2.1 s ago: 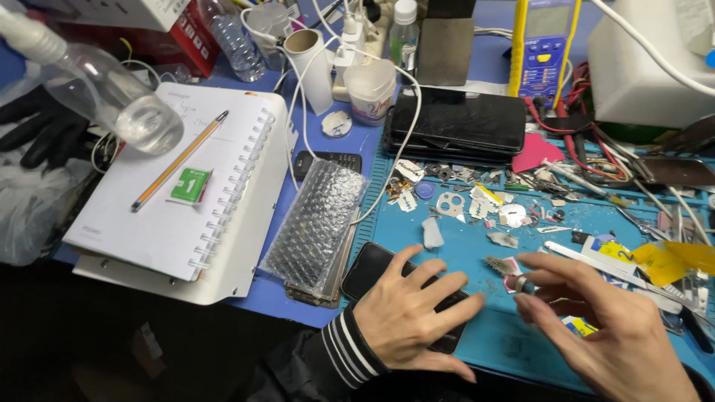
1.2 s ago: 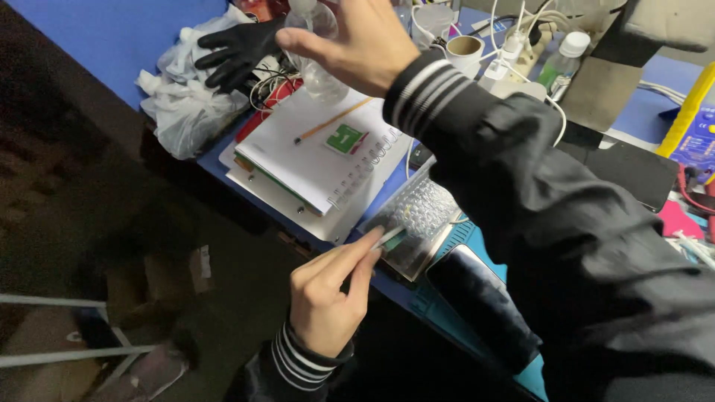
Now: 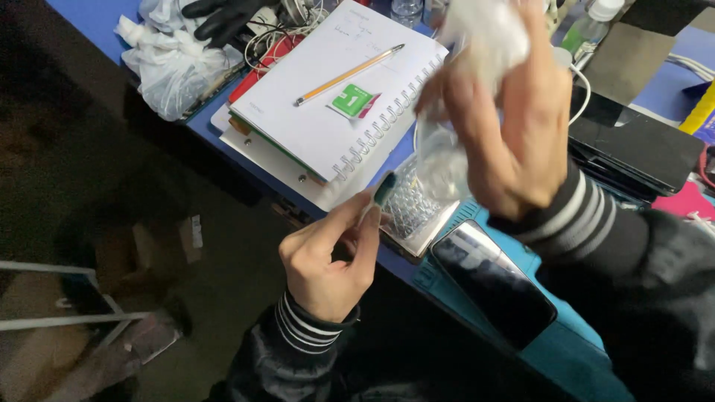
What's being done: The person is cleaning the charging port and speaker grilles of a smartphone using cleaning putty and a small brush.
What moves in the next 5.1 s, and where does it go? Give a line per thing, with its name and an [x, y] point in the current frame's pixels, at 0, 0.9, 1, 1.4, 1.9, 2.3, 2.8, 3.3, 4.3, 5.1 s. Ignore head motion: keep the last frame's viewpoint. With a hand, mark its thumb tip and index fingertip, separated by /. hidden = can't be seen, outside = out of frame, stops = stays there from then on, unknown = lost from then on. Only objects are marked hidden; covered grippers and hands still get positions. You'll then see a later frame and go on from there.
white smartphone: [493, 284] [493, 284] [493, 284] [493, 284] [499, 277] [587, 288] [600, 302] [596, 299] [598, 301] [600, 303]
green and white toothbrush: [380, 194] [380, 216] [385, 211] [648, 313] [683, 350] [707, 343] [660, 309] [657, 305] [700, 313] [674, 307]
clear spray bottle: [456, 117] [335, 6] stops
left hand: [371, 214]/[367, 194] [384, 223]/[383, 213] [397, 221]/[400, 210] [599, 341]/[614, 298] [545, 344]/[609, 293] [629, 304]/[711, 251] [644, 323]/outside [636, 313]/[709, 263] [637, 313]/[708, 265] [621, 323]/[696, 275]
right hand: [456, 79]/[446, 35] outside [402, 2]/outside [655, 336]/[642, 305] [672, 367]/[697, 367] [706, 357]/outside [675, 318]/[670, 318] [673, 316]/[676, 320] [707, 327]/outside [714, 288]/[691, 289]

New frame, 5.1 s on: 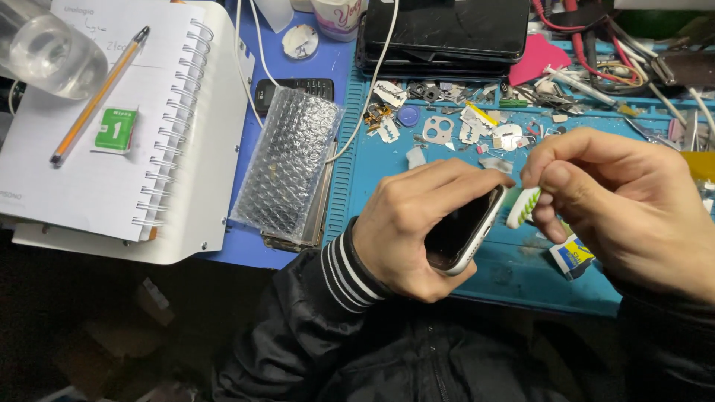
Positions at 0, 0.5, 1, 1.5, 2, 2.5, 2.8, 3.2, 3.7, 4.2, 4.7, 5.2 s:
white smartphone: [465, 231] [467, 236] [464, 231] [470, 224] [466, 228] [471, 227] [474, 227] [473, 232] [474, 233] [481, 233] [474, 229] [473, 218]
green and white toothbrush: [524, 207] [517, 216] [577, 184] [537, 208] [511, 206] [521, 209] [531, 206] [516, 219] [528, 203] [561, 210] [531, 222] [516, 244]
left hand: [467, 260]/[504, 183] [473, 264]/[503, 186] [466, 255]/[508, 181] [479, 252]/[507, 168] [479, 251]/[509, 168] [488, 254]/[512, 173] [488, 255]/[511, 172] [484, 258]/[511, 177] [487, 261]/[522, 179] [489, 265]/[519, 178] [487, 258]/[511, 176] [491, 247]/[508, 164]
right hand: [550, 171]/[533, 180] [538, 180]/[524, 189] [597, 191]/[615, 181] [546, 226]/[576, 219] [521, 218]/[550, 213] [533, 223]/[561, 223] [539, 214]/[567, 213] [535, 221]/[555, 219] [543, 230]/[555, 221] [545, 231]/[563, 223] [528, 220]/[545, 215] [523, 258]/[555, 254]

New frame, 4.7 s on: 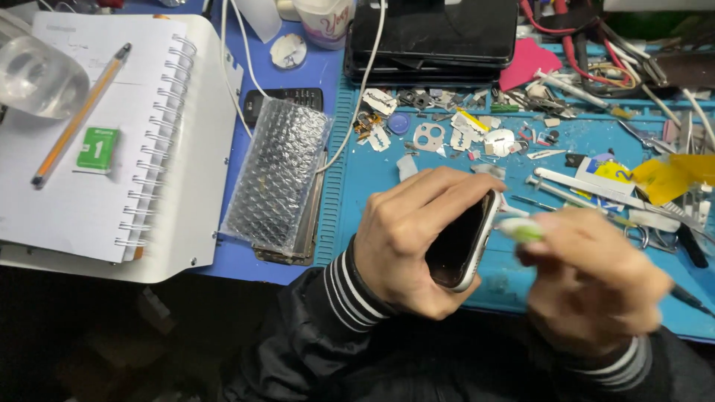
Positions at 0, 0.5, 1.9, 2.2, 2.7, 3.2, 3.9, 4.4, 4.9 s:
white smartphone: [463, 241] [461, 229] [466, 229] [465, 232] [465, 237] [468, 232] [466, 232] [463, 232] [449, 231]
green and white toothbrush: [523, 230] [507, 254] [495, 269] [494, 278] [518, 252] [533, 252] [498, 252] [491, 268] [493, 260]
left hand: [477, 270]/[498, 187] [481, 258]/[494, 175] [489, 259]/[492, 176] [485, 263]/[493, 178] [486, 265]/[496, 179] [483, 265]/[494, 178] [484, 261]/[490, 178] [482, 266]/[490, 181] [470, 258]/[479, 175]
right hand: [520, 227]/[536, 223] [515, 268]/[546, 263] [521, 267]/[515, 256] [533, 274]/[530, 259] [537, 256]/[544, 249] [544, 263]/[531, 252] [505, 268]/[514, 260] [513, 287]/[508, 275] [512, 266]/[524, 259]

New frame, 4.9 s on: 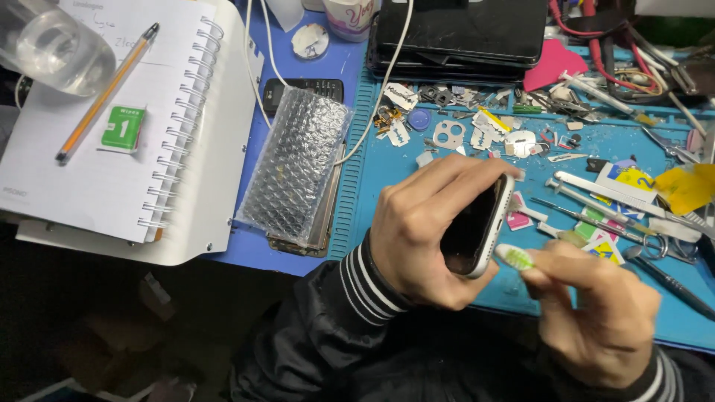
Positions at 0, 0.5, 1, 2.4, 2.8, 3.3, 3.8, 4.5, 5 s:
green and white toothbrush: [516, 258] [517, 257] [542, 253] [518, 249] [496, 263] [511, 252] [515, 246] [503, 246] [511, 240]
right hand: [535, 265]/[550, 259] [536, 262]/[550, 254] [556, 259]/[555, 246] [533, 266]/[538, 259] [528, 271]/[523, 256] [527, 275]/[528, 253] [533, 265]/[546, 252] [531, 263]/[527, 246] [530, 251]/[544, 243]

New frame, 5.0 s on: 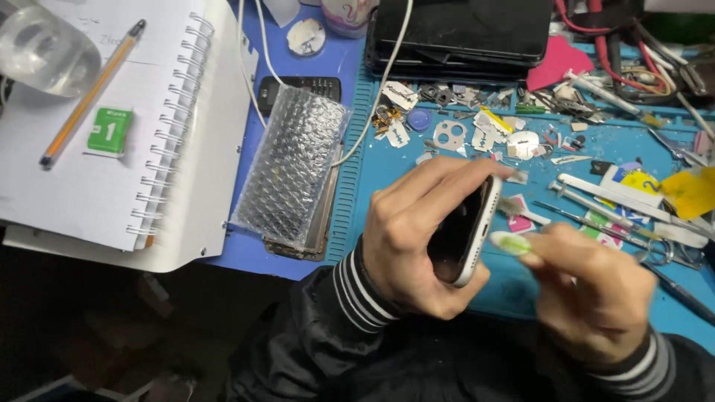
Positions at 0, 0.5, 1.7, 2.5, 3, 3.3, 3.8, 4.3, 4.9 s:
white smartphone: [465, 230] [433, 194] [472, 228] [477, 227] [487, 231] [493, 238] [490, 233] [497, 231] [486, 234]
green and white toothbrush: [512, 243] [582, 236] [519, 195] [515, 218] [526, 223] [557, 205] [556, 204] [580, 210] [523, 224]
left hand: [492, 262]/[510, 171] [503, 224]/[433, 143] [504, 220]/[509, 168] [493, 228]/[512, 169] [500, 227]/[516, 172] [509, 233]/[521, 170] [505, 232]/[519, 170] stops
right hand: [531, 255]/[546, 248] [592, 241]/[600, 230] [530, 211]/[553, 215] [538, 237]/[548, 220] [549, 224]/[570, 222] [569, 216]/[584, 212] [564, 217]/[587, 216] [573, 227]/[572, 220] [549, 221]/[559, 218]

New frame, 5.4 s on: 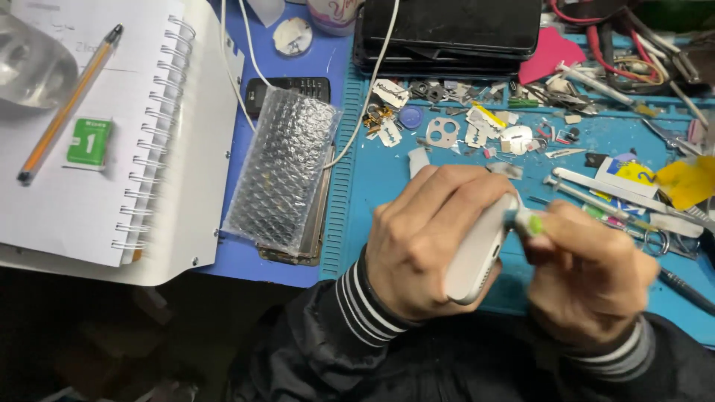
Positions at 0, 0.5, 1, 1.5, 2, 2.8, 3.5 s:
green and white toothbrush: [530, 223] [531, 221] [543, 220] [535, 221] [588, 205] [508, 223] [573, 248]
right hand: [550, 229]/[560, 221] [541, 226]/[560, 229] [550, 228]/[573, 233] [551, 235]/[572, 235] [605, 227]/[633, 203] [547, 231]/[557, 224] [563, 302]/[574, 261]

